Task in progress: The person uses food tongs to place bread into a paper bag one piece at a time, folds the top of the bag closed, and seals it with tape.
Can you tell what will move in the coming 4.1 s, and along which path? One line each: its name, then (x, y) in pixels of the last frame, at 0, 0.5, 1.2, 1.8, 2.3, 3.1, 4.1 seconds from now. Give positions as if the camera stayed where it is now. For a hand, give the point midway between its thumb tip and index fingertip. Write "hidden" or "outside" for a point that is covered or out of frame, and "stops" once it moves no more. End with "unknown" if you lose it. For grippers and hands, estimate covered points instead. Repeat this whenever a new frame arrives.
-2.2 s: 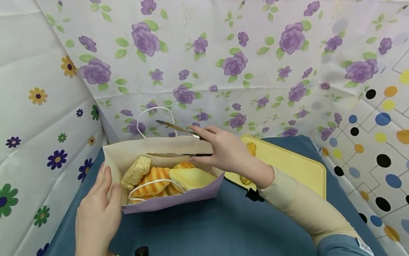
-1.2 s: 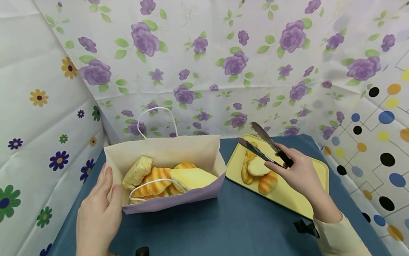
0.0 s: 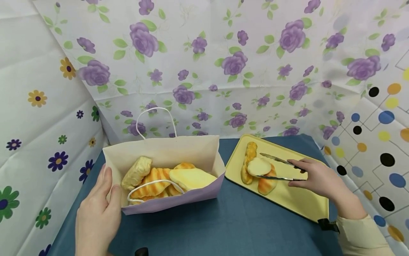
metal tongs with black handles: (293, 172) (289, 165) (286, 161) (287, 162) (288, 162) (290, 157) (269, 144)
small pale shell-shaped bread: (259, 167) (259, 167) (259, 167) (259, 167) (260, 167) (259, 159) (225, 136)
right hand: (283, 172) (283, 166) (280, 162) (279, 163) (281, 164) (284, 159) (259, 145)

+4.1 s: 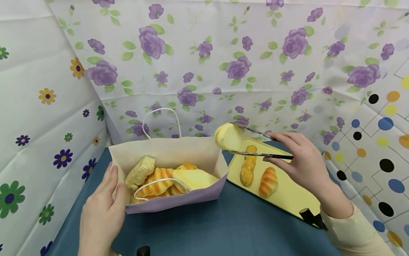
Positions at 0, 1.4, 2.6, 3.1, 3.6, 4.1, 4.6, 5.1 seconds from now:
metal tongs with black handles: (272, 146) (224, 152) (256, 156) (277, 168) (290, 181) (303, 192) (294, 196) (284, 199)
small pale shell-shaped bread: (229, 137) (180, 159) stops
right hand: (262, 147) (216, 154) (247, 155) (269, 168) (282, 177) (293, 188) (287, 193) (280, 198)

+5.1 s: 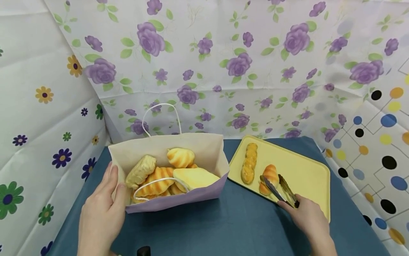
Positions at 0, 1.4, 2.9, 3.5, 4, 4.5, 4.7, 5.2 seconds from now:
metal tongs with black handles: (286, 197) (292, 187) (259, 157) (250, 160) (252, 161) (255, 161) (258, 162) (260, 165)
orange striped croissant: (269, 180) (271, 163) (221, 135) (205, 162) stops
right hand: (281, 197) (286, 185) (254, 158) (243, 160) (245, 160) (251, 161) (253, 160) (254, 164)

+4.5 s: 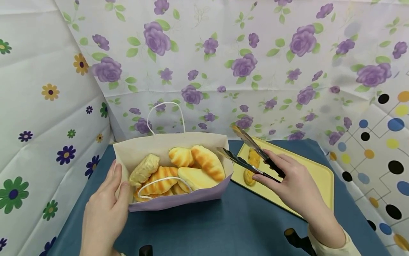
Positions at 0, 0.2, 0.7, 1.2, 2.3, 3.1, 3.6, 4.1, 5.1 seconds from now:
metal tongs with black handles: (259, 162) (262, 163) (264, 167) (267, 169) (272, 181) (265, 184) (265, 177) (265, 170) (275, 168)
right hand: (255, 162) (257, 162) (258, 166) (262, 166) (265, 175) (258, 183) (258, 182) (259, 177) (270, 169)

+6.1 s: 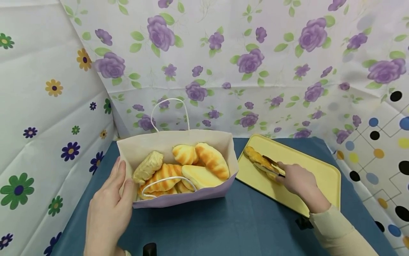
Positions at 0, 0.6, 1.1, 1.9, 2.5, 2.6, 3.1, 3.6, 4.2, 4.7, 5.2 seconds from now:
metal tongs with black handles: (279, 170) (284, 172) (287, 165) (275, 151) (227, 160) (223, 163) (198, 174) (199, 177) (262, 155) (266, 205) (247, 226)
long golden twisted bread: (263, 164) (267, 160) (270, 149) (241, 128) (187, 157) (186, 162) (171, 181) (168, 191) (174, 192) stops
right hand: (272, 170) (275, 171) (278, 163) (265, 150) (218, 162) (213, 164) (192, 177) (191, 178) (250, 150) (256, 194) (239, 204)

